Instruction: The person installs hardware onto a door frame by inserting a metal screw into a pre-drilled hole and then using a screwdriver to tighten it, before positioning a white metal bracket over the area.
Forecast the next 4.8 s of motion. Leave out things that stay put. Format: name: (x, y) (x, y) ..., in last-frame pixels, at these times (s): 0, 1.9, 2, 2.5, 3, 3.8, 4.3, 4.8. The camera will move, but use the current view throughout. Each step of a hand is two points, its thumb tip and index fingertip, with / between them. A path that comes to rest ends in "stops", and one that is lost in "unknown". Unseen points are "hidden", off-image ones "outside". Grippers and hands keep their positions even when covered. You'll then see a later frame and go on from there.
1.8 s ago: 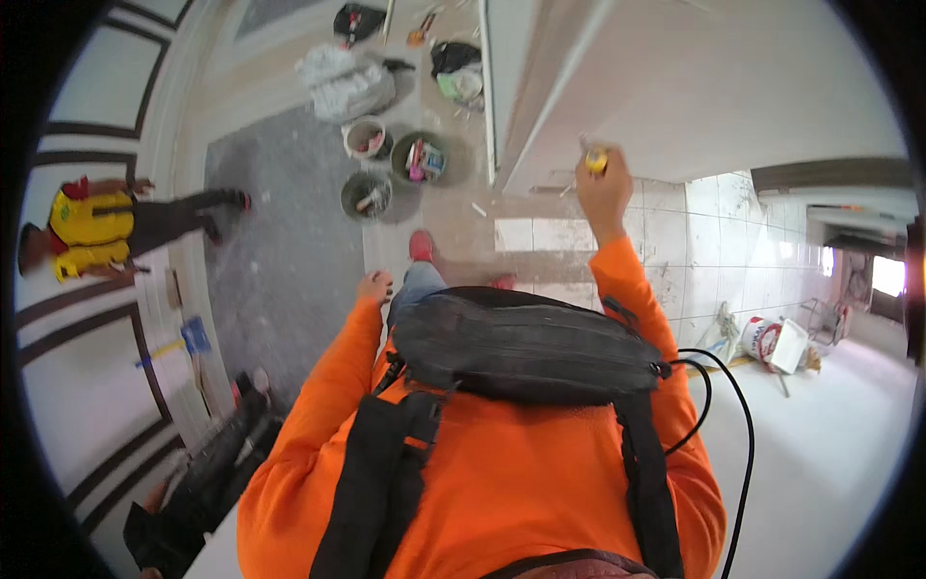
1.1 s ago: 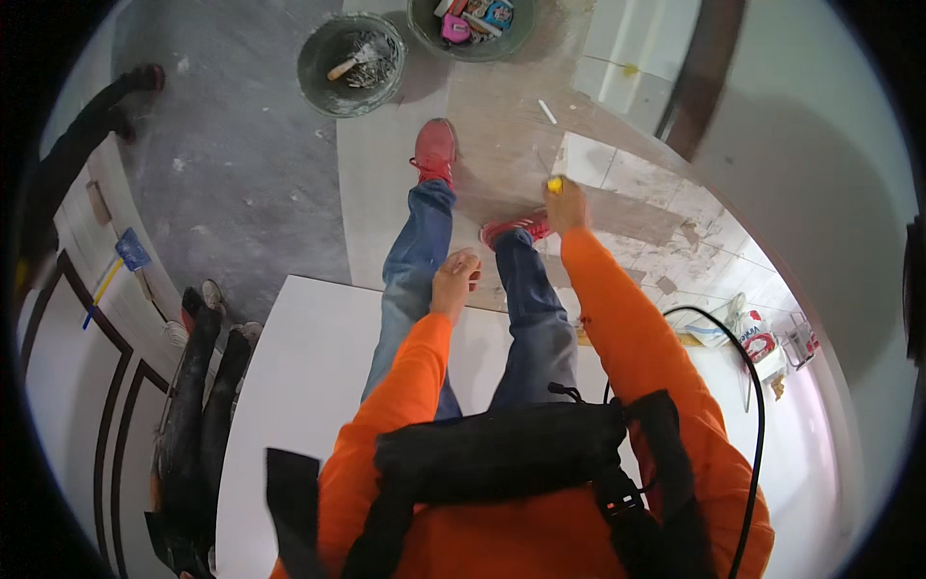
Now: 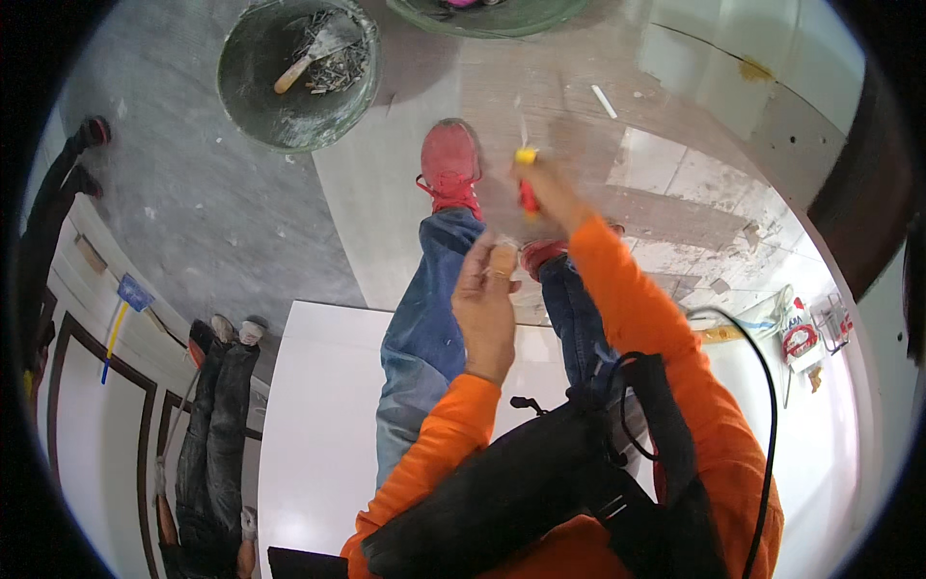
red and yellow screwdriver: (527, 159) (564, 154) (547, 243) (726, 499) hidden hidden hidden hidden
left hand: (504, 250)/(496, 234) (500, 221)/(505, 215) (488, 239)/(501, 233) (663, 534)/(675, 520) unknown
right hand: (508, 169)/(511, 180) (554, 160)/(560, 152) (537, 246)/(547, 229) (688, 517)/(709, 492) unknown

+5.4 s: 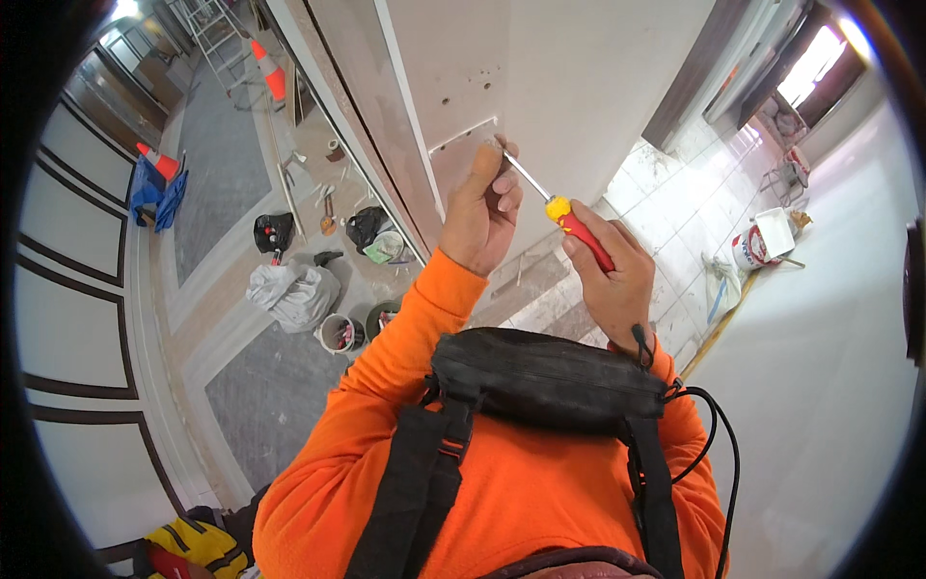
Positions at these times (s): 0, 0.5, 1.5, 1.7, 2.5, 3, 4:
left hand: (484, 147)/(501, 140) (487, 142)/(501, 127) (494, 151)/(504, 131) (494, 153)/(502, 132) (493, 154)/(508, 141) (533, 171)/(555, 174) (530, 157)/(550, 170)
right hand: (569, 242)/(578, 204) (571, 229)/(578, 192) (577, 235)/(580, 188) (576, 239)/(574, 194) (587, 217)/(574, 206) (586, 230)/(588, 195) (581, 239)/(594, 195)

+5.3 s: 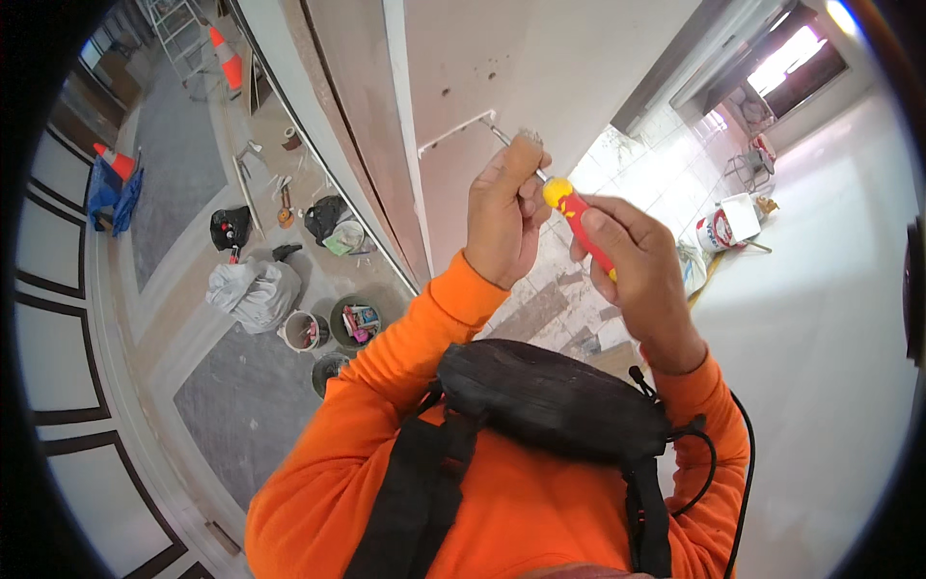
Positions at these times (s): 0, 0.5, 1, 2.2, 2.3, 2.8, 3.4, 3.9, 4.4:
right hand: (577, 245)/(581, 210) (584, 252)/(601, 210) (579, 246)/(595, 209) (598, 229)/(600, 224) (596, 236)/(609, 215) (595, 246)/(612, 211) (591, 249)/(608, 218) (588, 244)/(607, 201) (600, 227)/(612, 199)

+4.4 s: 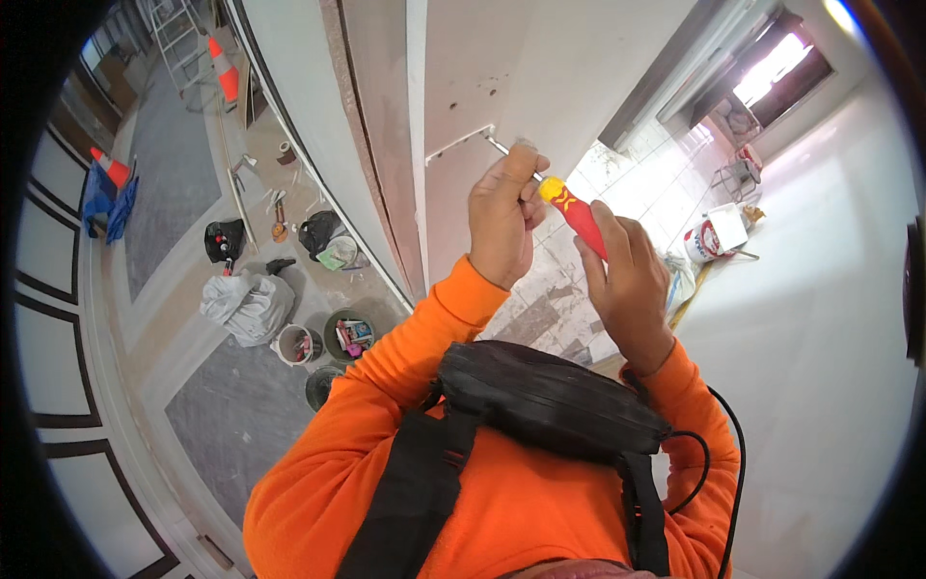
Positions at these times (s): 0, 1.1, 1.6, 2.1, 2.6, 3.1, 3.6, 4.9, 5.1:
right hand: (590, 230)/(601, 204) (569, 244)/(577, 218) (572, 245)/(586, 219) (585, 232)/(593, 207) (583, 241)/(597, 209) (585, 236)/(596, 210) (592, 220)/(577, 233) (572, 236)/(587, 205) (571, 238)/(592, 209)

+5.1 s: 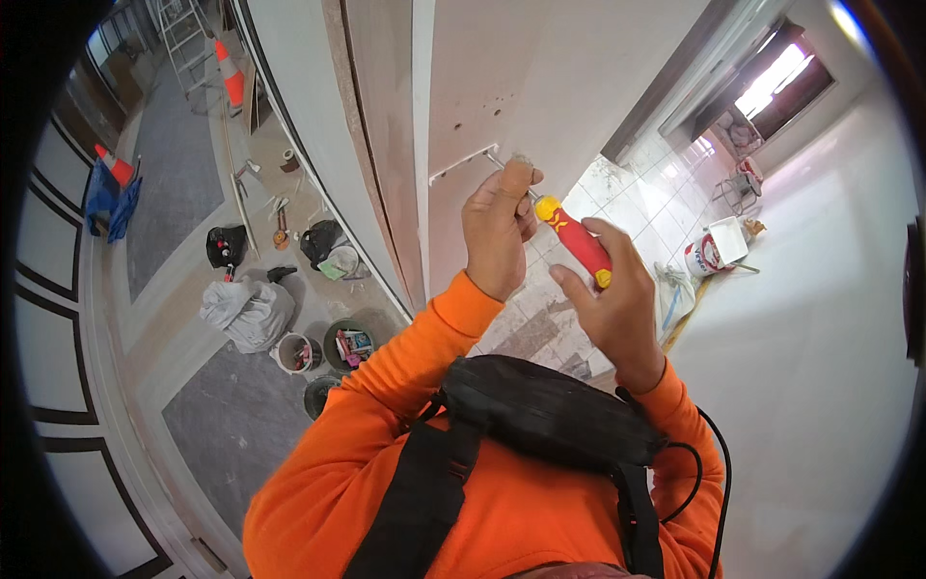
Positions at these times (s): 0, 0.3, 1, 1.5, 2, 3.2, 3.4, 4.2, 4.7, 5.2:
red and yellow screwdriver: (548, 210) (543, 211) (581, 204) (507, 140) (537, 131) (503, 112) (502, 115) (469, 235) (487, 182) (504, 167)
small metal screw: hidden hidden hidden hidden hidden hidden (437, 374) (437, 278) (441, 173) (451, 161)
left hand: (517, 164)/(537, 181) (512, 162)/(531, 178) (489, 193)/(499, 197) (388, 328)/(399, 328) (383, 332)/(394, 332) (392, 356)/(395, 345) (411, 363)/(409, 351) (425, 233)/(429, 214) (404, 233)/(414, 211) (414, 237)/(433, 226)
right hand: (571, 259)/(593, 229) (576, 249)/(578, 231) (593, 248)/(581, 225) (486, 144)/(497, 145) (503, 135)/(502, 123) (471, 134)/(475, 118) (471, 134)/(476, 122) (445, 248)/(451, 233) (455, 188)/(464, 182) (461, 176)/(473, 175)

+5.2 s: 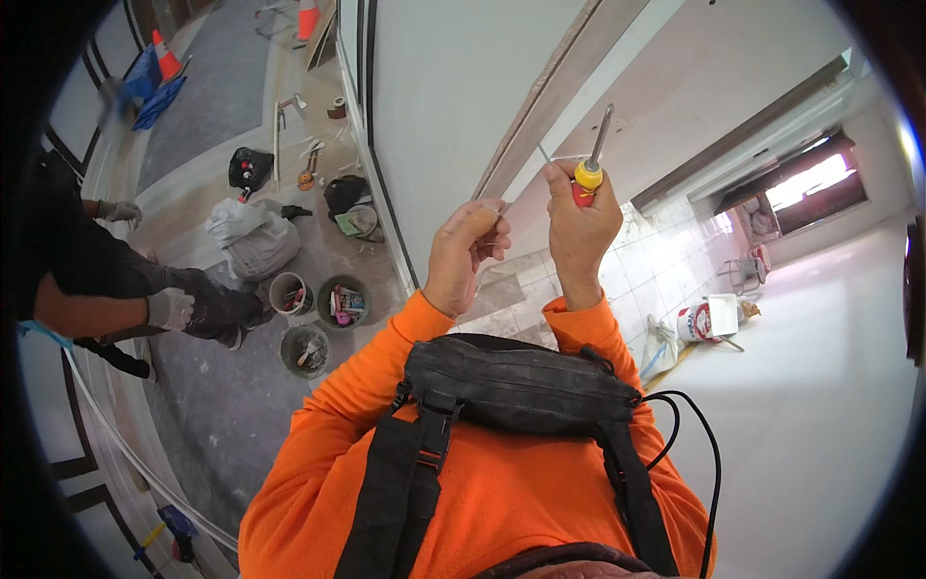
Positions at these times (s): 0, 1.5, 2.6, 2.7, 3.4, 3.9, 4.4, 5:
red and yellow screwdriver: (587, 175) (605, 185) (601, 184) (601, 185) (605, 252) (602, 250) (608, 248) (598, 253)
small metal screw: (544, 153) (566, 171) (558, 171) (558, 171) (562, 174) (561, 172) stops
left hand: (486, 208)/(501, 205) (554, 169)/(577, 173) (549, 171)/(561, 170) (548, 172)/(560, 170) (545, 171)/(554, 171) (548, 171)/(554, 166) (552, 174)/(557, 167) (568, 203)/(589, 196)
right hand: (550, 169)/(559, 173) (575, 179)/(574, 177) (567, 181)/(567, 178) (567, 182)/(567, 179) (600, 272)/(615, 242) (598, 274)/(617, 238) (605, 274)/(626, 237) (599, 276)/(597, 261)

